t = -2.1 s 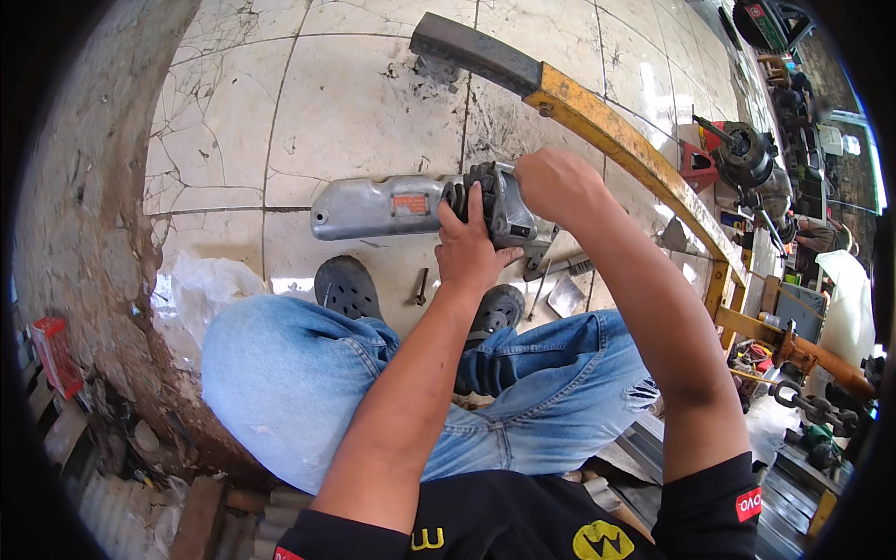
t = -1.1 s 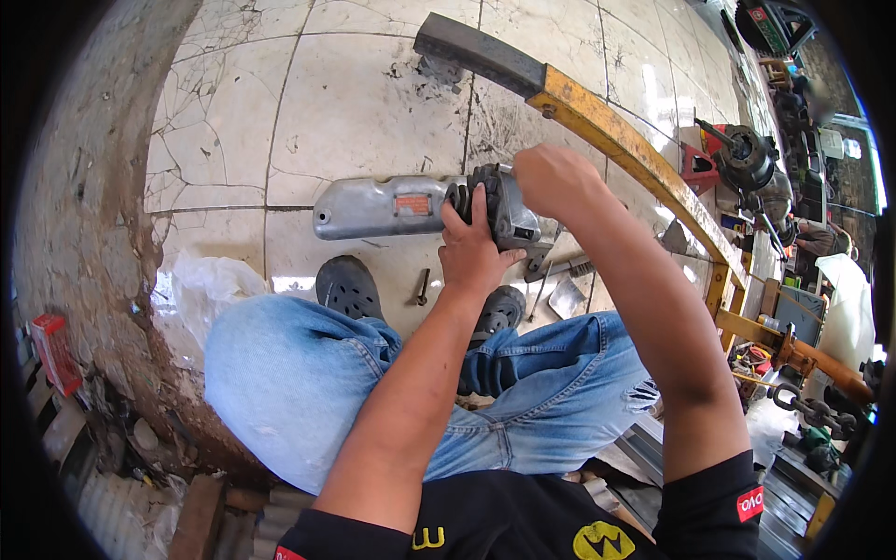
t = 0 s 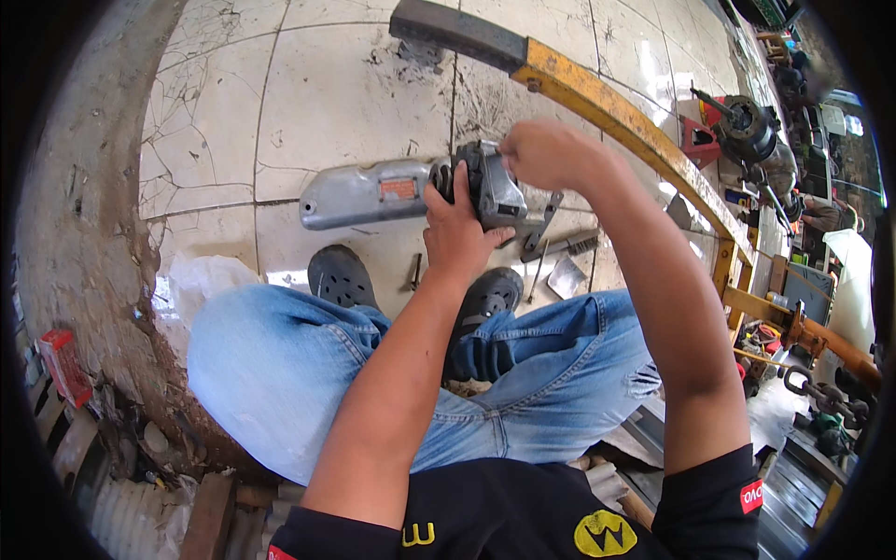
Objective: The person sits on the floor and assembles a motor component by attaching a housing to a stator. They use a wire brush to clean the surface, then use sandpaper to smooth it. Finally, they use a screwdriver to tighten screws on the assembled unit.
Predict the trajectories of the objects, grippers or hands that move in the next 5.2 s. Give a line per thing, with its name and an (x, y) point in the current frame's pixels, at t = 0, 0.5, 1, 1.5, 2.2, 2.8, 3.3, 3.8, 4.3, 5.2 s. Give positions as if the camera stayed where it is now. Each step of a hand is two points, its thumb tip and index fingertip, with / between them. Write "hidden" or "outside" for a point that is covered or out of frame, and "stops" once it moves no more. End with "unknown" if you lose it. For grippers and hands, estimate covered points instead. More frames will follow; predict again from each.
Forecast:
small piece of gray sandpaper: hidden hidden hidden hidden hidden (523, 144) (498, 148) (523, 150) (549, 193) (573, 238)
right hand: (510, 159)/(509, 156) (509, 142)/(513, 153) (513, 144)/(515, 156) (508, 143)/(518, 159) (507, 151)/(511, 154) (530, 158)/(520, 155) (520, 175)/(517, 178) (531, 171)/(522, 166) (558, 170)/(560, 162) (524, 264)/(529, 262)

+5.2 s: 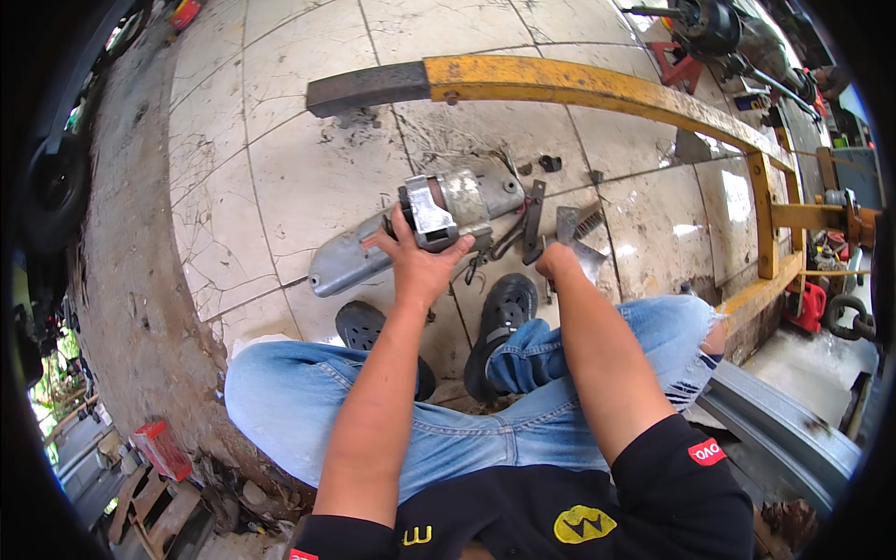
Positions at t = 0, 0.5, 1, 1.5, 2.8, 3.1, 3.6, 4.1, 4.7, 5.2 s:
metal alternator with pulley: (442, 209) (450, 201) (450, 204) (453, 204) (451, 204) (453, 204) (454, 202) (448, 210) (456, 228) (462, 237)
slim metal screwdriver: (549, 284) (517, 142) (447, 151) (466, 137) (456, 142) (463, 141) (474, 141) (507, 161) (504, 187) (514, 197)
left hand: (470, 244)/(391, 204) (476, 237)/(402, 201) (483, 236)/(406, 201) (484, 236)/(406, 201) (483, 237)/(406, 205) (482, 239)/(405, 207) (482, 240)/(405, 205) (447, 217)/(394, 216) (462, 262)/(406, 240) (475, 278)/(413, 250)
right hand: (541, 263)/(549, 258) (517, 135)/(511, 137) (450, 142)/(448, 150) (467, 134)/(472, 147) (456, 138)/(453, 150) (462, 134)/(459, 148) (470, 137)/(467, 150) (482, 153)/(477, 152) (477, 175)/(469, 171) (492, 181)/(483, 175)

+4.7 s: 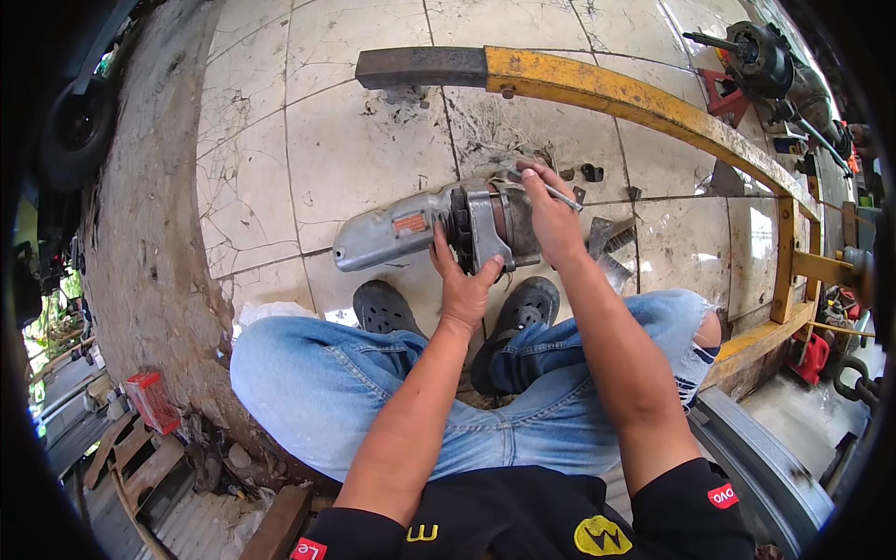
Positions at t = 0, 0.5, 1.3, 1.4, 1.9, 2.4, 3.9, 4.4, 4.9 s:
metal alternator with pulley: (493, 224) (497, 234) (499, 233) (501, 235) (499, 235) (502, 228) (424, 173) (431, 171) (432, 172)
slim metal screwdriver: (549, 190) (558, 203) (559, 211) (563, 207) (550, 205) (557, 185) (470, 125) (468, 133) (473, 136)
left hand: (494, 259)/(438, 228) (504, 276)/(443, 239) (474, 241)/(438, 230) (470, 237)/(434, 239) (454, 223)/(458, 234) (455, 226)/(445, 240) (377, 190)/(394, 209) (390, 181)/(375, 182) (390, 165)/(377, 182)
right hand: (522, 174)/(514, 168) (536, 182)/(527, 174) (546, 187)/(540, 183) (557, 187)/(552, 183) (538, 190)/(534, 186) (542, 168)/(532, 168) (450, 107)/(446, 109) (454, 125)/(455, 115) (455, 138)/(451, 125)

